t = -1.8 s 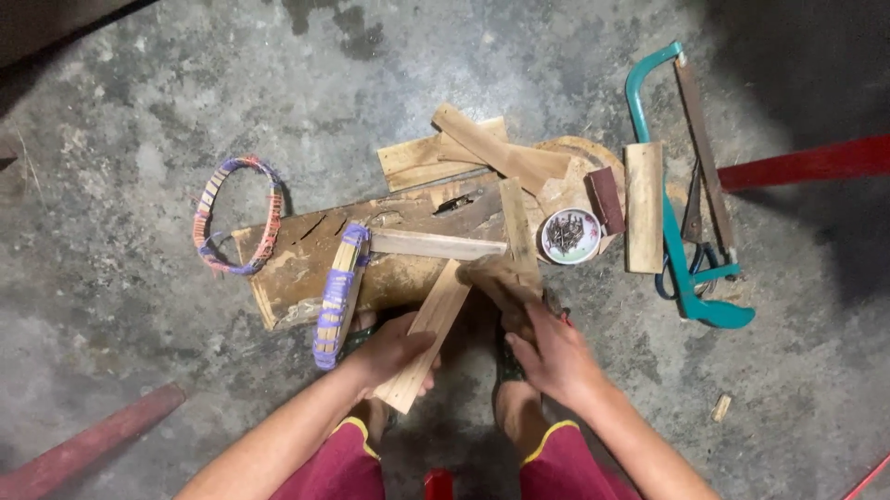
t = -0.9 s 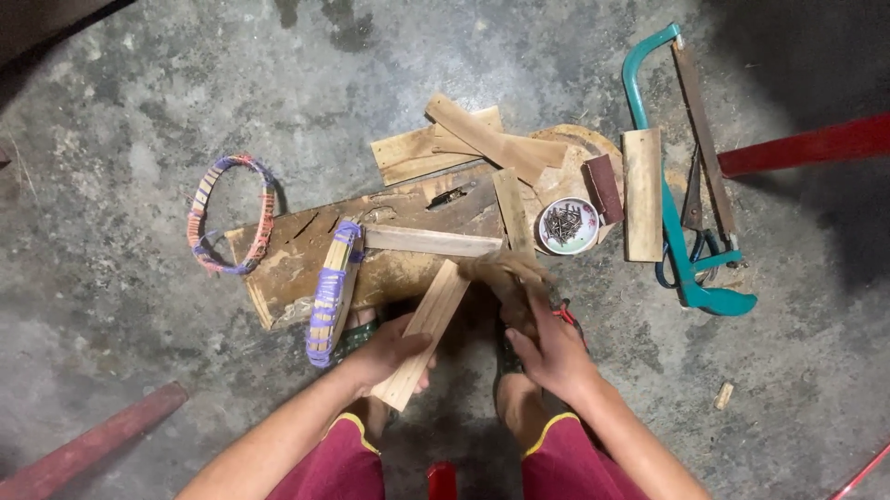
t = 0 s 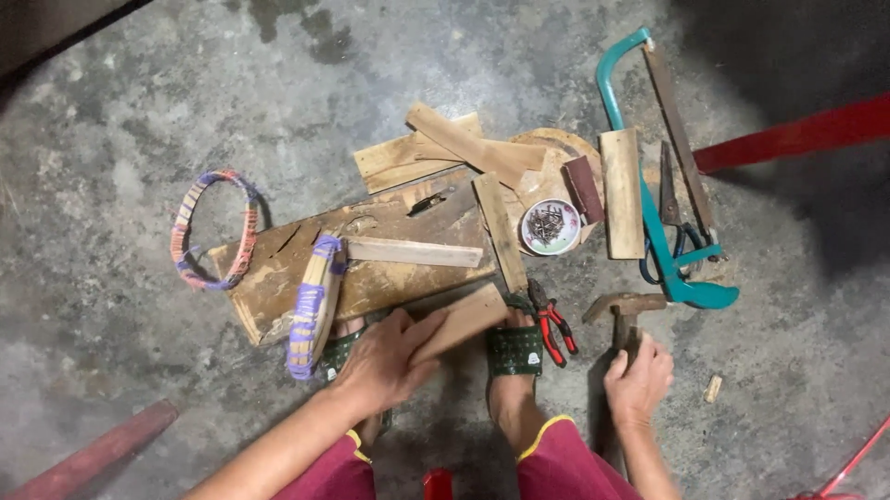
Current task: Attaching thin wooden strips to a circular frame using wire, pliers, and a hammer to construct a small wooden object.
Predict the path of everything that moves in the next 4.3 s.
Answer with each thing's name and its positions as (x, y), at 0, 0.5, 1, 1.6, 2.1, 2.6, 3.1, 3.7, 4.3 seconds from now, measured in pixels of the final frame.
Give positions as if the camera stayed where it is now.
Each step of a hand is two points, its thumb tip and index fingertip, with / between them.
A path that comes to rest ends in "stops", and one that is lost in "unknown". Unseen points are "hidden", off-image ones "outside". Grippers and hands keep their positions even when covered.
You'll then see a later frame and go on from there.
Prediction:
light wooden strip: (442, 331) (431, 315) (429, 321) (425, 335) (442, 333) (444, 339) (445, 360) (422, 358) (433, 356)
red-handled pliers: (548, 321) (556, 317) (520, 349) (490, 315) (489, 317) (495, 308) (501, 324) (509, 348) (486, 342)
left hand: (438, 350)/(444, 309) (421, 342)/(430, 299) (418, 352)/(411, 324) (433, 360)/(421, 350) (475, 365)/(458, 308) (476, 353)/(464, 317) (459, 343)/(463, 324) (432, 334)/(442, 306) (472, 357)/(457, 326)
right hand: (620, 355)/(637, 330) (548, 344)/(564, 325) (546, 352)/(524, 353) (509, 327)/(499, 307) (497, 311)/(489, 296) (460, 341)/(493, 279) (486, 356)/(480, 322) (503, 351)/(489, 312) (478, 343)/(478, 315)

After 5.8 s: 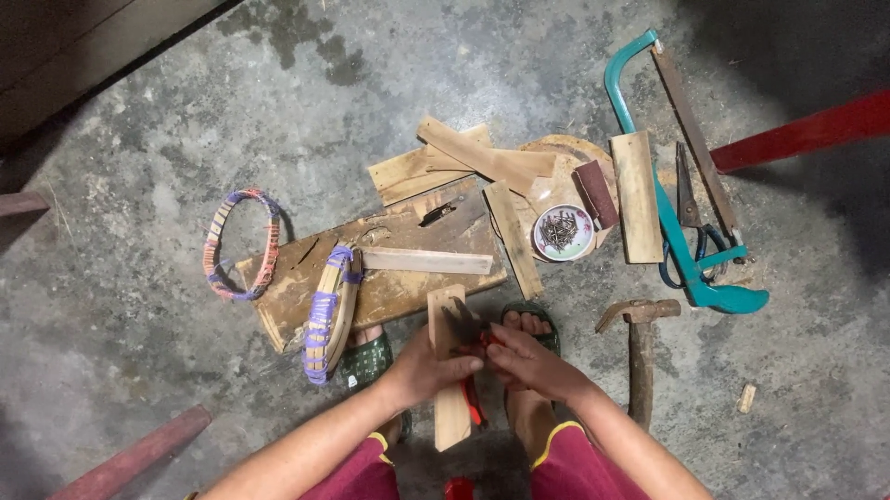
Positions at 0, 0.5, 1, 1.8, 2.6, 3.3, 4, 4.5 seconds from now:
light wooden strip: (449, 365) (451, 374) (449, 360) (433, 365) (432, 371) (448, 363) stops
red-handled pliers: (473, 353) (474, 353) (469, 331) (494, 326) (497, 340) (483, 337) (485, 336) (480, 330)
left hand: (487, 369)/(480, 340) (478, 369)/(473, 360) (472, 335)/(467, 331) (436, 314)/(457, 321) (455, 341)/(455, 352) (479, 362)/(481, 340) (472, 364)/(474, 340) (464, 337)/(465, 344)
right hand: (489, 354)/(481, 327) (495, 348)/(475, 341) (466, 385)/(475, 309) (487, 377)/(468, 320) (502, 346)/(500, 315) (504, 349)/(494, 325) (504, 347)/(495, 317) (480, 374)/(487, 308)

